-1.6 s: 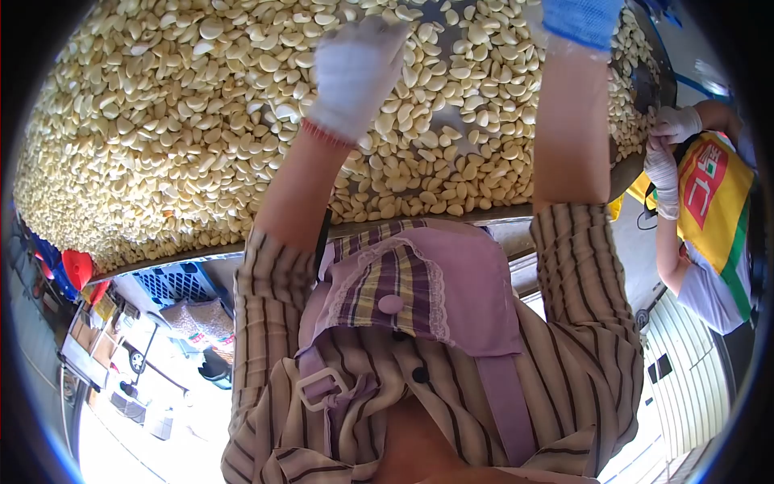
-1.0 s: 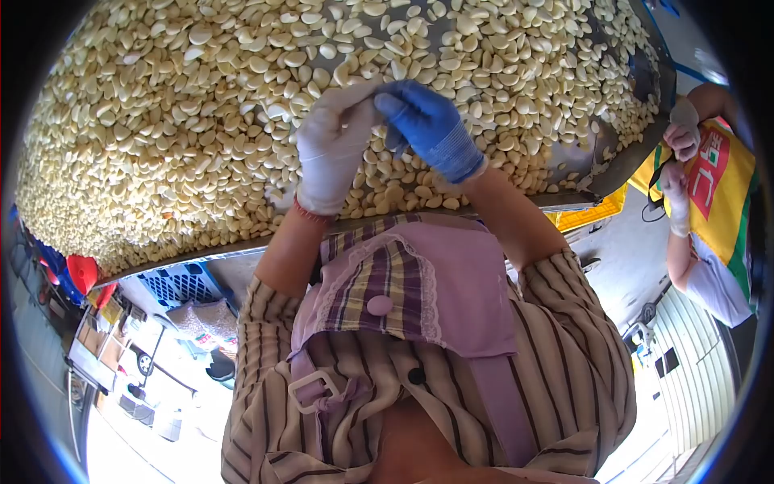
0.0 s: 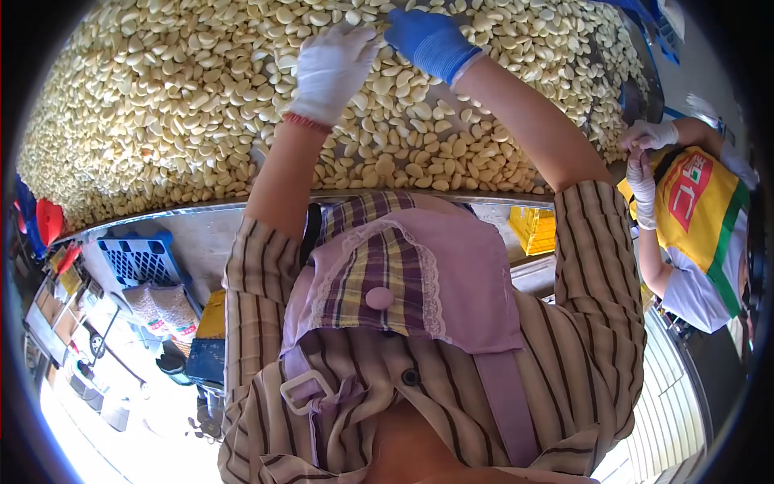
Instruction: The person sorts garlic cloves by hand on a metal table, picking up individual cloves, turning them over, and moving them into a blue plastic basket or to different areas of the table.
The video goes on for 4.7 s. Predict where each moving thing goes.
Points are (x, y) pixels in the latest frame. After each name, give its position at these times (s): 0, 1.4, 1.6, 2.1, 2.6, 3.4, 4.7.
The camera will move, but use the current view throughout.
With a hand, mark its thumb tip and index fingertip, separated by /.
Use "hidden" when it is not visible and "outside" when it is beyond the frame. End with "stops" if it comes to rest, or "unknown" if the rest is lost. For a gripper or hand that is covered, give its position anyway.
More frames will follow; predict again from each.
left hand: (373, 44)/(370, 29) (194, 116)/(170, 105) (289, 62)/(258, 43) (204, 113)/(198, 106) (336, 87)/(328, 78) (418, 68)/(409, 59) (405, 131)/(408, 128)
right hand: (401, 37)/(404, 36) (550, 53)/(566, 37) (475, 22)/outside (384, 26)/outside (520, 49)/(534, 32) (495, 34)/(481, 29) outside

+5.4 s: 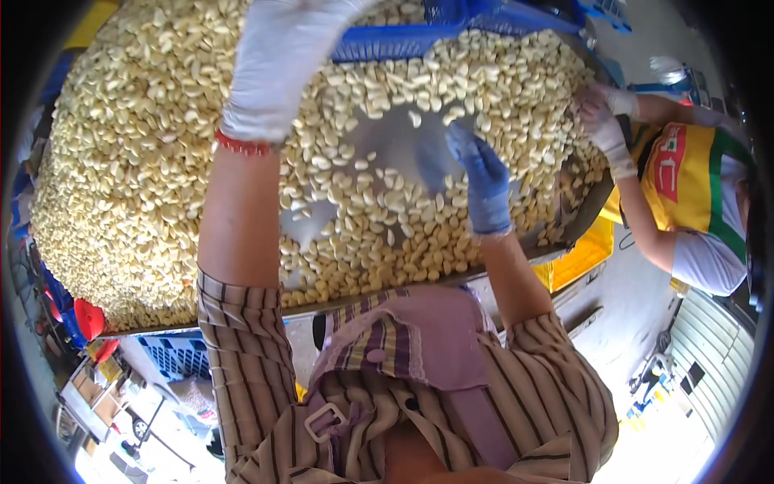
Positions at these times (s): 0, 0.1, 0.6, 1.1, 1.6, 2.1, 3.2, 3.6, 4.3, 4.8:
left hand: outside outside (387, 187)/(375, 147) (249, 199)/(246, 191) (366, 217)/(353, 189) (301, 191)/(299, 184) (313, 154)/(294, 148) (313, 137)/(292, 146) (364, 256)/(360, 252) (242, 328)/(228, 324)
right hand: (470, 144)/(459, 130) (461, 139)/(452, 119) (423, 123)/(420, 110) (393, 108)/(386, 92) (416, 128)/(415, 105) (402, 200)/(399, 184) (371, 178)/(360, 169) (371, 169)/(360, 159) (355, 249)/(356, 252) (350, 169)/(349, 153)

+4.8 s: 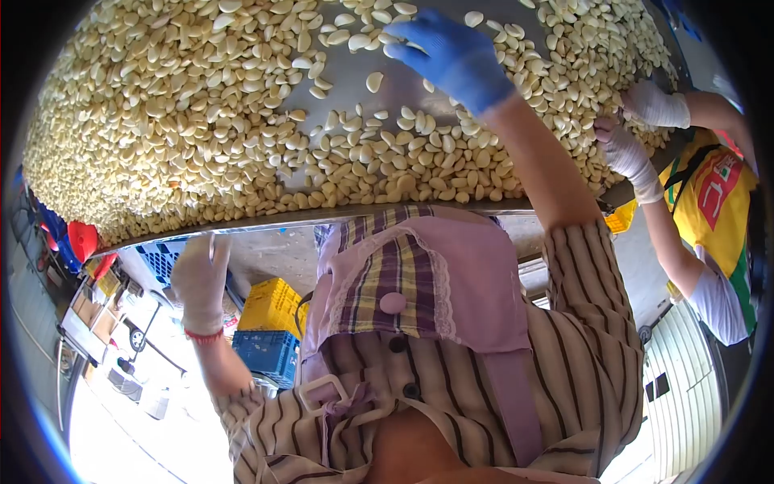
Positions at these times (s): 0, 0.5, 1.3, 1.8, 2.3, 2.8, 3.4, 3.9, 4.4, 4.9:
peeled garlic clove: hidden (385, 76) (364, 133) hidden hidden hidden hidden hidden hidden hidden
peeled garlic clove: hidden hidden hidden hidden hidden hidden (342, 181) (336, 100) (310, 142) hidden
left hand: (230, 238)/(214, 234) (375, 85)/(373, 92) (360, 148)/(368, 152) (254, 298)/(238, 296) (361, 47)/(354, 30) (359, 99)/(317, 42) (330, 191)/(318, 136) (301, 115)/(283, 108) (327, 167)/(319, 161) (262, 307)/(256, 311)
right hand: (391, 53)/(393, 34) (389, 85)/(395, 76) (375, 122)/(373, 133) (441, 114)/(447, 107) outside/(469, 1) (346, 81)/(354, 73) (333, 159)/(327, 156) (335, 118)/(355, 100) (314, 145)/(321, 146) (402, 123)/(412, 108)

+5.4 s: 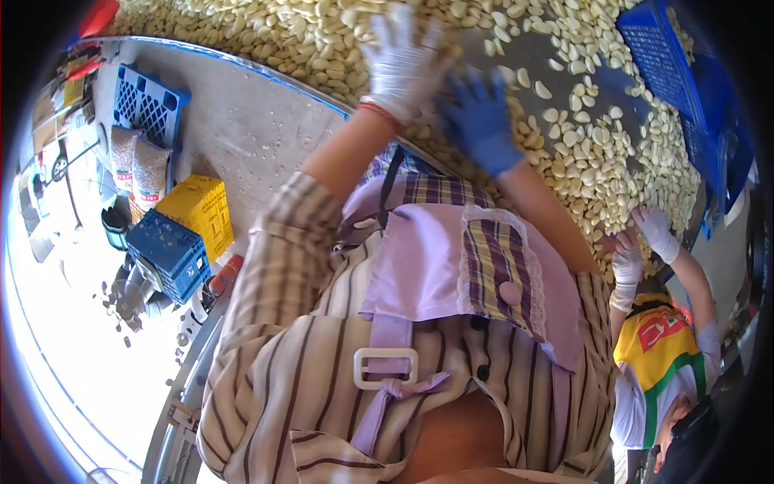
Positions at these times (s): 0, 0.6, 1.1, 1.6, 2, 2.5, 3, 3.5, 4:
left hand: (459, 48)/(441, 21) (397, 52)/(385, 47) outside (468, 78)/(487, 65) (451, 16)/(448, 5) outside (494, 39)/(509, 35) (546, 92)/(535, 81) (518, 88)/(518, 86)
right hand: (443, 122)/(437, 97) (584, 134)/(599, 118) (454, 56)/(454, 32) (597, 163)/(607, 149) (593, 106)/(609, 95) (642, 188)/(652, 185) (600, 33)/(609, 20) (619, 140)/(624, 133) (542, 49)/(544, 34)

